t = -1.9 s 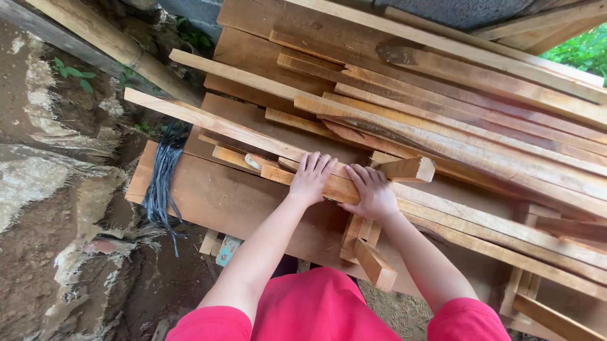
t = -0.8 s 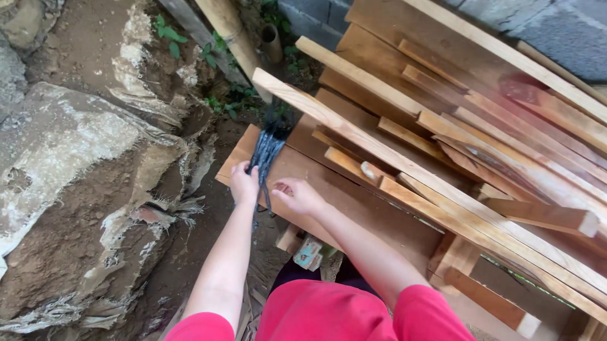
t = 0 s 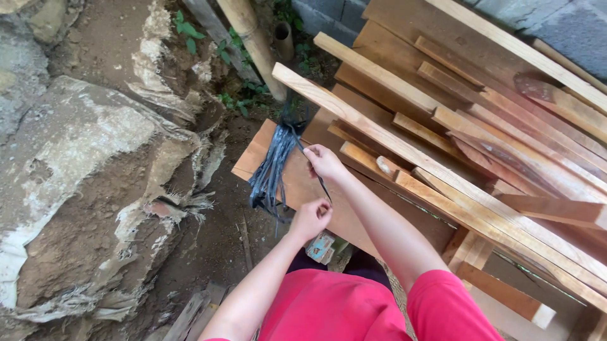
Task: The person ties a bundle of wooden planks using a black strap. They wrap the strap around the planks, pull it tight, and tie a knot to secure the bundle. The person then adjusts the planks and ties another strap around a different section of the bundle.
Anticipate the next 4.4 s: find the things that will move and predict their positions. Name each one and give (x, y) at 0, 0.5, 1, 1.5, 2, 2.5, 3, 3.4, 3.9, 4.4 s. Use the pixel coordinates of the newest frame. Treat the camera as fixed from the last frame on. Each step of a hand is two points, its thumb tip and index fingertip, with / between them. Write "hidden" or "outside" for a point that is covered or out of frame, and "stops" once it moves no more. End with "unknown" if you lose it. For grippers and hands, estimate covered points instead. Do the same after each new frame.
black plastic strap: (317, 176) (464, 235) (479, 245) (462, 237) (452, 225) (448, 217) (472, 200) (477, 195) (464, 207) (469, 210)
left hand: (333, 212)/(330, 210) (420, 222)/(418, 219) (457, 228)/(441, 200) (388, 215)/(395, 210) (400, 228)/(403, 221) (415, 231)/(419, 242) (439, 259)/(434, 275) (479, 223)/(466, 237) (473, 219)/(462, 225) (490, 206)/(472, 218)
right hand: (305, 150)/(306, 150) (446, 171)/(444, 175) (474, 203)/(468, 206) (445, 184)/(443, 181) (453, 195)/(452, 195) (460, 199)/(456, 196) (471, 197)/(461, 203) (480, 195)/(469, 194) (467, 211)/(467, 210) (462, 214)/(462, 215)

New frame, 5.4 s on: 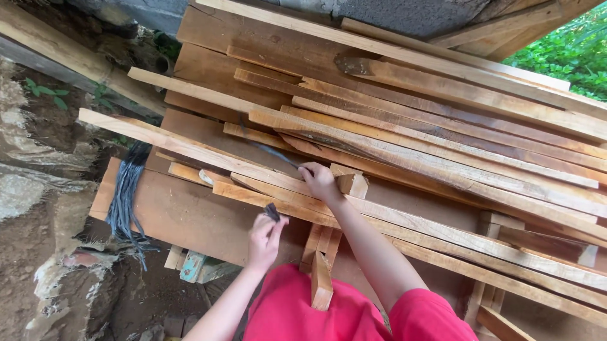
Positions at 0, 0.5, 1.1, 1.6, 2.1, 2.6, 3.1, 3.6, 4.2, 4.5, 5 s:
black plastic strap: (294, 178) (297, 181) (294, 183) (294, 182) (291, 181) (293, 182) (294, 184) (291, 183) (296, 180) (302, 184) (305, 196)
left hand: (284, 220)/(288, 226) (303, 163)/(300, 164) (294, 175)/(290, 180) (300, 181)/(298, 182) (298, 180)/(296, 180) (297, 180)/(295, 181) (293, 179)/(293, 180) (290, 181)/(302, 186) (297, 153)/(303, 171) (299, 188)/(297, 204) (305, 199)/(303, 208)
right hand: (301, 169)/(300, 170) (297, 184)/(301, 183) (298, 175)/(300, 180) (302, 172)/(301, 176) (302, 181)/(299, 181) (300, 189)/(300, 166) (305, 185)/(303, 184) (299, 165)/(303, 173) (304, 169)/(311, 171) (305, 169)/(308, 176) (301, 177)/(307, 188)

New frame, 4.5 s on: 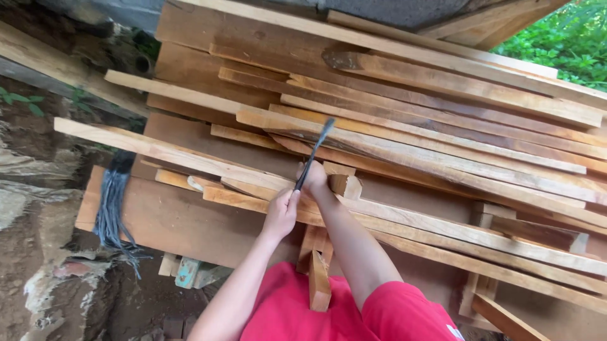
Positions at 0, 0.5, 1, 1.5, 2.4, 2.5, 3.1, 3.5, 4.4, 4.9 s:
black plastic strap: (299, 185) (303, 197) (303, 192) (290, 181) (295, 178) (294, 186) (294, 170) (298, 171) stops
left hand: (297, 191)/(295, 207) (303, 202)/(301, 210) (303, 199)/(302, 210) (285, 164)/(293, 183) (314, 211)/(297, 179) (304, 210)/(291, 183) (298, 169)/(296, 177) (302, 179)/(299, 187) stops
right hand: (301, 168)/(305, 175) (298, 177)/(304, 188) (302, 169)/(298, 178) (297, 168)/(300, 173) (302, 163)/(300, 168) (302, 161)/(297, 168) (301, 164)/(299, 169) (300, 160)/(297, 168) (304, 165)/(301, 175) (303, 169)/(308, 176)

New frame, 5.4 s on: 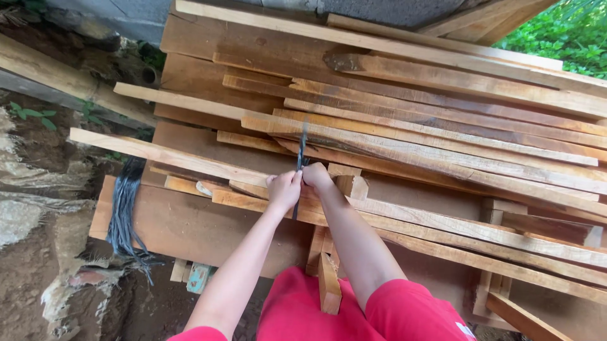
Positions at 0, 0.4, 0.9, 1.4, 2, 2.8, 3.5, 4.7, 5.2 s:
black plastic strap: (299, 180) (307, 185) (309, 191) (309, 195) (308, 190) (304, 181) (302, 181) (300, 176) (305, 183)
left hand: (302, 171)/(299, 185) (308, 191)/(304, 198) (309, 196)/(307, 198) (310, 197)/(308, 200) (311, 194)/(308, 196) (304, 183)/(300, 193) (303, 183)/(297, 195) (298, 147)/(297, 151) (297, 177)/(296, 177)
right hand: (306, 178)/(307, 181) (301, 172)/(302, 174) (304, 163)/(302, 177) (303, 181)/(303, 181) (305, 177)/(304, 179) (304, 177)/(307, 179) (306, 180)/(304, 179) (301, 170)/(302, 175) (304, 170)/(301, 175)

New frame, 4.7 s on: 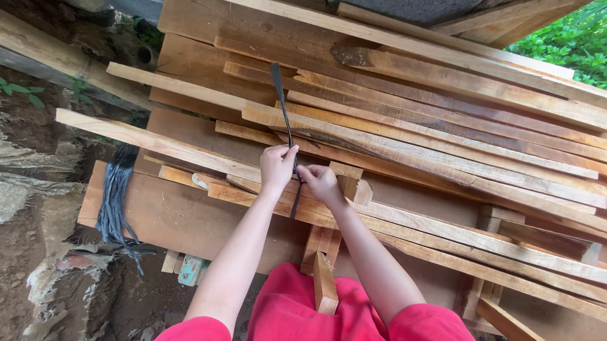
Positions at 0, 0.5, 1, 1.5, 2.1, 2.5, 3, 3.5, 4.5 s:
black plastic strap: (297, 177) (302, 184) (301, 181) (296, 187) (303, 194) (307, 177) (305, 197) (296, 187) (300, 184)
left hand: (297, 147)/(295, 152) (294, 178)/(293, 177) (303, 183)/(302, 171) (297, 194)/(300, 203) (302, 203)/(303, 212) (306, 182)/(305, 195) (305, 202)/(304, 212) (294, 189)/(302, 195) (294, 184)/(293, 184)
right hand: (299, 171)/(299, 176) (301, 170)/(298, 175) (303, 174)/(297, 175) (301, 173)/(298, 169) (303, 175)/(298, 181) (308, 172)/(313, 179) (302, 171)/(306, 182) (305, 171)/(303, 171) (301, 171)/(299, 177)

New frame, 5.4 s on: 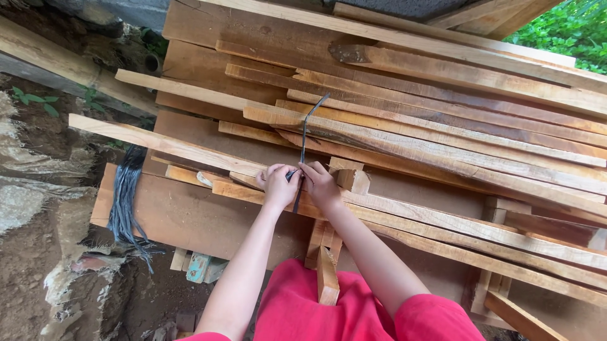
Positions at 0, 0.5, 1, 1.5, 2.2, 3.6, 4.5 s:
left hand: (302, 172)/(299, 172) (305, 171)/(296, 171) (304, 160)/(291, 171) (301, 153)/(296, 156) (305, 162)/(309, 171) (306, 153)/(308, 161) (308, 228)/(299, 193)
right hand: (305, 173)/(299, 167) (306, 181)/(308, 185) (303, 174)/(310, 177) (310, 196)/(312, 194) (311, 177)/(305, 182) (308, 196)/(306, 192) (354, 244)/(370, 209)

